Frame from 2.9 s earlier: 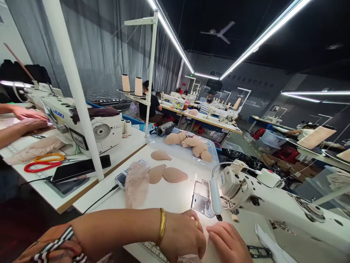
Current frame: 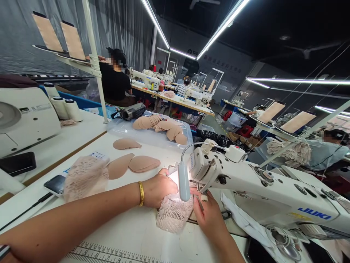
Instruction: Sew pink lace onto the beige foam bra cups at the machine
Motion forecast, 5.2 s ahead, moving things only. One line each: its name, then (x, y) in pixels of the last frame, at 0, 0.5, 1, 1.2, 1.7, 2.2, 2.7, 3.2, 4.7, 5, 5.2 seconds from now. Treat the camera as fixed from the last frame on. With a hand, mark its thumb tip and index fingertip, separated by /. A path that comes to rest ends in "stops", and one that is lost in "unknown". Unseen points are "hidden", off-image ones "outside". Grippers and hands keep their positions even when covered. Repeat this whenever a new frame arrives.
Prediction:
pink lace-covered bra cup: (176, 208) (173, 199) (178, 197) (178, 199) (177, 200) (177, 199) (176, 198) (175, 195) (170, 173) stops
pink lace piece: (86, 179) (86, 179) (86, 179) (86, 179) (86, 179) (86, 179) (86, 179) (86, 179) (86, 179) (92, 204) (121, 256)
right hand: (197, 198)/(190, 192) (176, 216)/(175, 200) (200, 202)/(192, 208) (196, 205)/(188, 207) (189, 202)/(181, 194) (195, 196)/(188, 191) (194, 198)/(189, 194) (191, 203)/(185, 199) (185, 208)/(182, 207) unknown

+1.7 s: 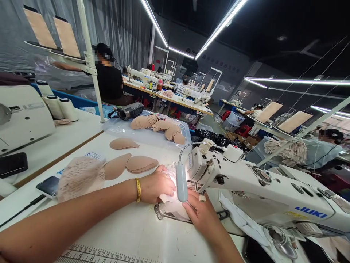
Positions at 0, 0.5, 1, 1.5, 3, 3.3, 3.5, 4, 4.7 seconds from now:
pink lace-covered bra cup: (175, 200) (174, 199) (174, 199) (173, 196) (168, 172) stops
pink lace piece: (81, 179) (81, 179) (81, 179) (81, 179) (81, 179) (84, 207) outside (127, 259) (129, 245)
left hand: (162, 196)/(167, 199) (163, 194)/(167, 198) (164, 197)/(169, 199) (165, 200)/(163, 203) (132, 232)/(136, 215) outside/(106, 242) (110, 247)/(124, 221) (124, 216)/(111, 214) (126, 163)/(130, 157)
right hand: (187, 203)/(178, 194) (192, 197)/(186, 191) (192, 198)/(187, 195) (189, 204)/(183, 200) (183, 209)/(179, 208) unknown

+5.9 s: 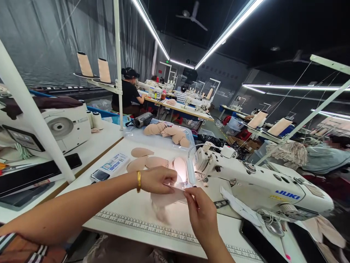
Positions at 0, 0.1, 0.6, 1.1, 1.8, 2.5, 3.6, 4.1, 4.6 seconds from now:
pink lace piece: (167, 201) (176, 186) (163, 181) (163, 178) (166, 176) (171, 174) (163, 206) (167, 212) (171, 210)
beige foam bra cup: (174, 193) (176, 183) hidden hidden hidden hidden (166, 209) (171, 213) (175, 211)
left hand: (170, 193)/(169, 187) (167, 181)/(165, 181) (170, 193)/(169, 196) (174, 193)/(174, 195) (179, 192)/(177, 192) (182, 188)/(182, 187) (163, 194)/(164, 191) (167, 192)/(172, 196) (175, 193)/(176, 196)
right hand: (186, 195)/(182, 194) (189, 194)/(183, 191) (188, 194)/(179, 194) (193, 196)/(182, 194) (193, 193)/(185, 191) (194, 190)/(189, 192) (173, 214)/(181, 195) (180, 214)/(189, 197) (184, 212)/(189, 197)

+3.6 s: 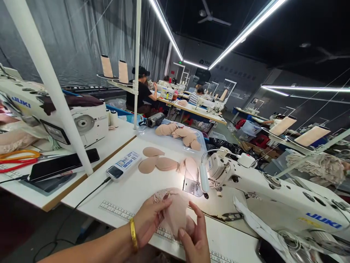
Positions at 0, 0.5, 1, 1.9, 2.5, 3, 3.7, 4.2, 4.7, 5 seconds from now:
pink lace piece: (174, 210) (177, 217) (181, 215) (190, 217) (192, 217) (193, 212) (195, 203) (198, 196) (196, 189) (195, 190)
beige foam bra cup: (178, 215) (182, 219) (185, 218) (198, 211) (199, 210) (199, 203) hidden hidden hidden hidden
left hand: (174, 198)/(174, 194) (178, 196)/(182, 200) (187, 198)/(187, 201) (183, 211)/(182, 207) (185, 207)/(182, 204) (188, 200)/(182, 197) (183, 190)/(183, 193) (193, 189)/(189, 194) (192, 195)/(192, 195) unknown
right hand: (184, 220)/(191, 200) (191, 221)/(199, 203) (194, 220)/(200, 203) (206, 200)/(197, 196) (207, 197)/(197, 192) (209, 199)/(197, 194) (205, 207)/(196, 206) (211, 199)/(202, 196) (212, 195)/(205, 188) (202, 202)/(197, 190)

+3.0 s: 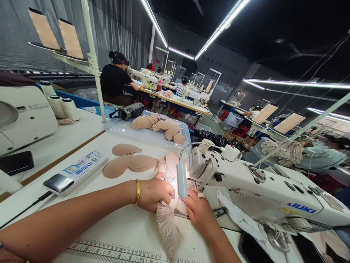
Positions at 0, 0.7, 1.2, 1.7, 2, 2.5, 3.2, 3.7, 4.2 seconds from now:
pink lace piece: (170, 223) (174, 211) (177, 201) (176, 193) (174, 195) (174, 202) (176, 198) stops
left hand: (163, 210)/(156, 208) (159, 197)/(157, 202) (172, 192)/(167, 200) (170, 200)/(171, 200) unknown
right hand: (190, 201)/(178, 198) (185, 213)/(174, 214) (193, 202)/(183, 199) (194, 197)/(186, 190) (181, 209)/(175, 195) (190, 205)/(179, 200) (189, 199)/(179, 188) (192, 196)/(186, 189) (191, 199)/(183, 192)

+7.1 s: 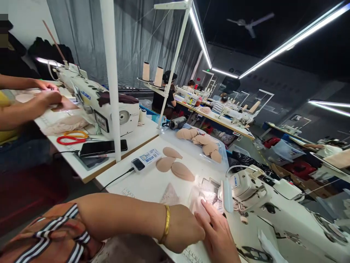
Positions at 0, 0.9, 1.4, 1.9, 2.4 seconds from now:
pink lace-covered bra cup: (196, 200) (201, 247) (210, 229) outside outside
pink lace piece: (172, 197) (143, 250) (177, 248) (143, 258) outside
left hand: (184, 235)/(188, 233) (172, 229)/(172, 236) (187, 229)/(189, 235) outside outside/(138, 257)
right hand: (205, 223)/(198, 212) (208, 249)/(205, 253) (213, 235)/(211, 242) (176, 250)/(168, 250) outside

